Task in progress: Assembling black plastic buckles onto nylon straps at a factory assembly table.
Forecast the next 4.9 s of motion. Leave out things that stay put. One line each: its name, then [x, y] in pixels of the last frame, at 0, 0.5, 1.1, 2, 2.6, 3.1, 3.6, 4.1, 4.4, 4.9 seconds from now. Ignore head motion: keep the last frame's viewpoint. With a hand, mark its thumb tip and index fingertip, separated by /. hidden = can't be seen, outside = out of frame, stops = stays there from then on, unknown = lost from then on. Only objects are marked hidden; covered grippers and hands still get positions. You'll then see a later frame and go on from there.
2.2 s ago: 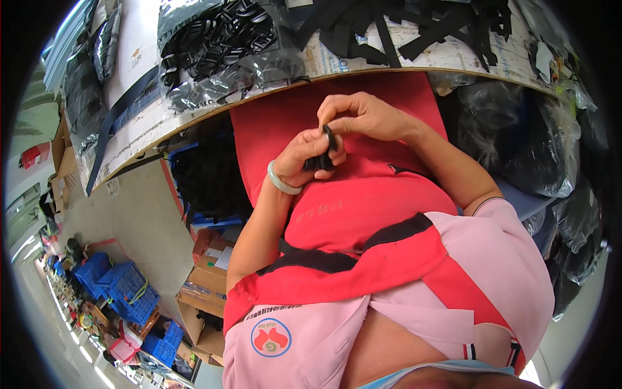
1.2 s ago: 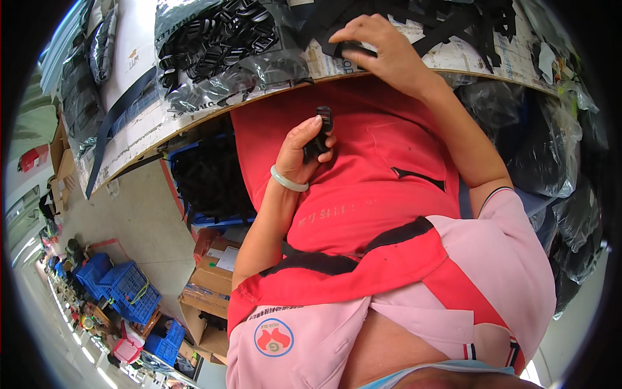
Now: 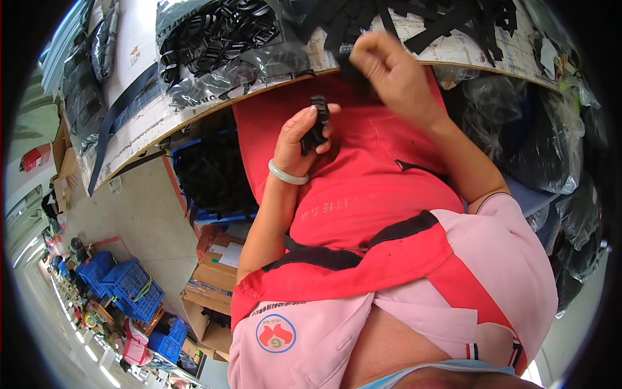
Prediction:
handful of black plastic buckles: [312, 138] hidden hidden hidden hidden hidden hidden hidden [189, 242] [284, 157]
black plastic buckle: [319, 107] [349, 131] [314, 100] [319, 104] [309, 103] [316, 97] [319, 103] [281, 148] hidden hidden
black nylon strap: [350, 60] [345, 94] [332, 136] [326, 134] [318, 138] [338, 112] [329, 116] [305, 150] hidden hidden
left hand: [310, 107]/[328, 111] [346, 135]/[349, 136] [314, 115]/[316, 106] [315, 116]/[314, 105] [305, 106]/[313, 105] [313, 103]/[313, 97] [314, 111]/[312, 101] [267, 158]/[275, 153] [174, 223]/[175, 216] [273, 126]/[295, 123]
right hand: [355, 61]/[356, 56] [340, 93]/[337, 101] [327, 108]/[328, 118] [326, 94]/[321, 85] [320, 111]/[317, 108] [339, 99]/[333, 91] [332, 89]/[328, 90] [318, 85]/[318, 91] [308, 109]/[309, 112] [302, 147]/[305, 144]

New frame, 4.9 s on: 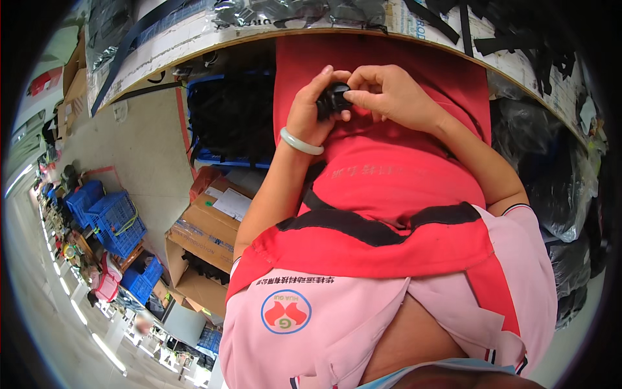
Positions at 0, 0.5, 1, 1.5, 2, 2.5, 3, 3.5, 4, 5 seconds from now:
handful of black plastic buckles: [326, 105] [341, 107] [339, 94] [340, 99] [336, 102] [352, 96] [355, 96] [357, 95] hidden hidden
black plastic buckle: [339, 95] [359, 66] [340, 74] [346, 66] [349, 72] [369, 60] [373, 66] [376, 63] [379, 66] [214, 150]
black nylon strap: hidden hidden hidden hidden hidden [411, 99] [403, 96] [388, 76] [383, 81] [280, 112]
left hand: [324, 70]/[346, 75] [358, 82]/[362, 75] [338, 73]/[339, 71] [338, 67]/[353, 70] [338, 70]/[349, 79] [369, 70]/[369, 66] [365, 79]/[366, 66] [367, 64]/[372, 66] [375, 72]/[376, 65] [204, 146]/[209, 136]
right hand: [351, 99]/[353, 98] [371, 70]/[365, 73] [418, 2]/outside outside outside [389, 66]/[386, 78] [388, 57]/[375, 63] [402, 65]/[395, 57] [387, 67]/[387, 61] [360, 60]/[364, 68]

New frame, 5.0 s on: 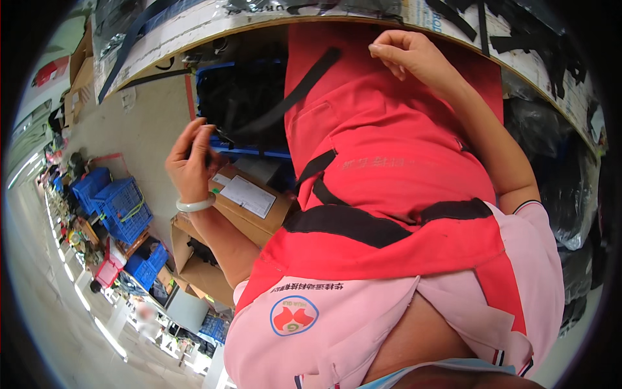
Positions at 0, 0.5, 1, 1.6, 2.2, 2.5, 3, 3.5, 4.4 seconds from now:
handful of black plastic buckles: hidden [345, 107] [335, 109] [354, 101] hidden hidden hidden [361, 85] hidden
black plastic buckle: hidden hidden [363, 77] [370, 76] [376, 52] [367, 51] [375, 51] [376, 54] [381, 72]
black nylon strap: hidden hidden hidden outside [420, 91] [416, 91] [412, 86] [383, 66] [382, 88]
left hand: [212, 133]/[217, 122] [342, 72]/[354, 66] [346, 78]/[356, 77] [361, 74]/[375, 82] [370, 61]/[374, 56] [364, 63]/[360, 54] [369, 66]/[368, 56] [368, 54]/[376, 54] [372, 71]/[373, 65]
right hand: [372, 49]/[376, 58] [351, 91]/[355, 96] [375, 73]/[377, 77] outside [401, 68]/[402, 76] [399, 64]/[398, 73] [392, 45]/[384, 52] [394, 70]/[393, 59] [388, 60]/[385, 68]

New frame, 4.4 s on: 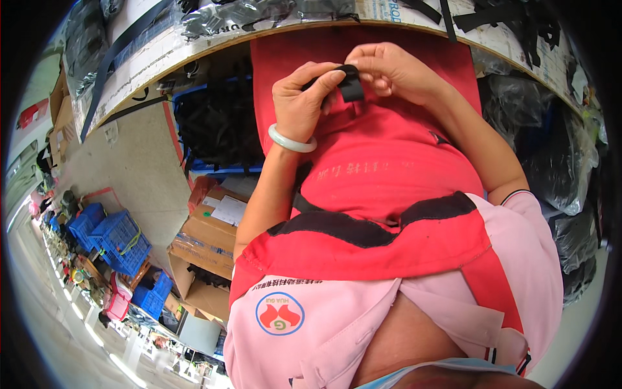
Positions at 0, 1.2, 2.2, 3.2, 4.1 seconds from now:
black plastic buckle: hidden [343, 83] [348, 70] [345, 56] [358, 59]
black nylon strap: [448, 19] [448, 19] outside [398, 98] [369, 82]
left hand: [337, 74]/[338, 69] [338, 88]/[341, 74] [344, 72]/[349, 75] [344, 71]/[341, 62] [352, 63]/[351, 55]
right hand: [353, 60]/[352, 69] [346, 74]/[343, 87] [447, 11]/[447, 3] [361, 53]/[355, 62] [365, 66]/[376, 77]

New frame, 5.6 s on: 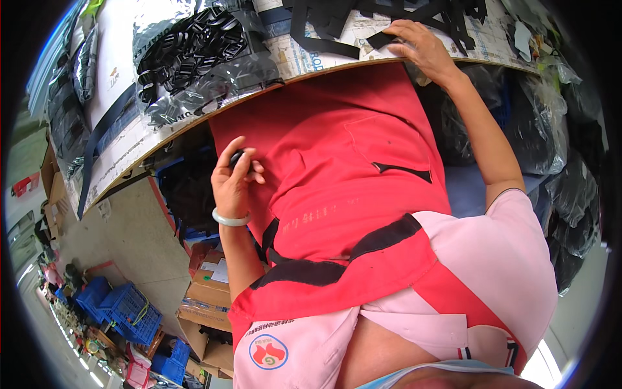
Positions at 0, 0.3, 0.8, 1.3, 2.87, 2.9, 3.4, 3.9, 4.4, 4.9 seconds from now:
black plastic buckle: [238, 159] [258, 154] [280, 142] [289, 147] [306, 145] [308, 147] [301, 160] [293, 139] [282, 129] [276, 126]
black nylon strap: [387, 36] [385, 51] [368, 47] [371, 47] [338, 140] [339, 141] [331, 149] [313, 140] [294, 146] [283, 145]
left hand: [244, 156]/[242, 139] [265, 152]/[263, 131] [289, 146]/[289, 124] [294, 149]/[300, 133] [296, 146]/[304, 138] [297, 147]/[305, 139] [292, 156]/[308, 151] [282, 137]/[293, 131] [278, 131]/[280, 125] [280, 134]/[271, 124]
right hand: [395, 45]/[390, 31] [390, 63]/[386, 51] [376, 51]/[370, 38] [377, 50]/[373, 37] [319, 131]/[323, 135] [319, 134]/[324, 137] [307, 149]/[309, 152] [296, 132]/[292, 130] [303, 136]/[316, 139] [285, 122]/[290, 126]

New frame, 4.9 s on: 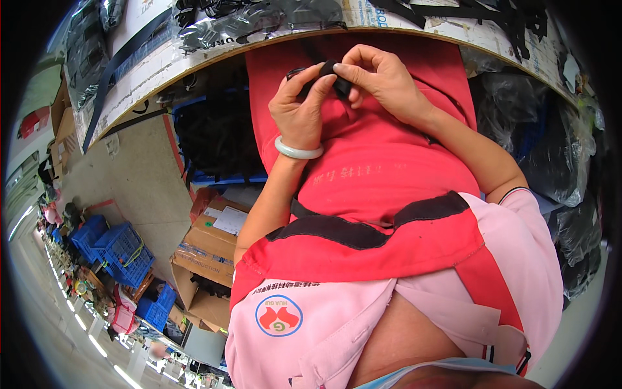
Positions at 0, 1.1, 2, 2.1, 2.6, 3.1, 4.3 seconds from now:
black plastic buckle: hidden [312, 98] [335, 70] [338, 68] [340, 70] [337, 67] hidden
black nylon strap: hidden hidden [400, 95] [392, 102] [383, 96] [354, 80] hidden
left hand: [329, 80]/[323, 67] [318, 103]/[314, 90] [333, 75]/[342, 74] [339, 76]/[346, 73] [339, 85]/[338, 75] [332, 70]/[333, 64] [202, 162]/[193, 153]
right hand: [340, 67]/[343, 74] [329, 86]/[328, 87] [368, 65]/[368, 69] [357, 71]/[358, 79] [348, 59]/[340, 64] [354, 69]/[357, 66] [340, 75]/[341, 78]

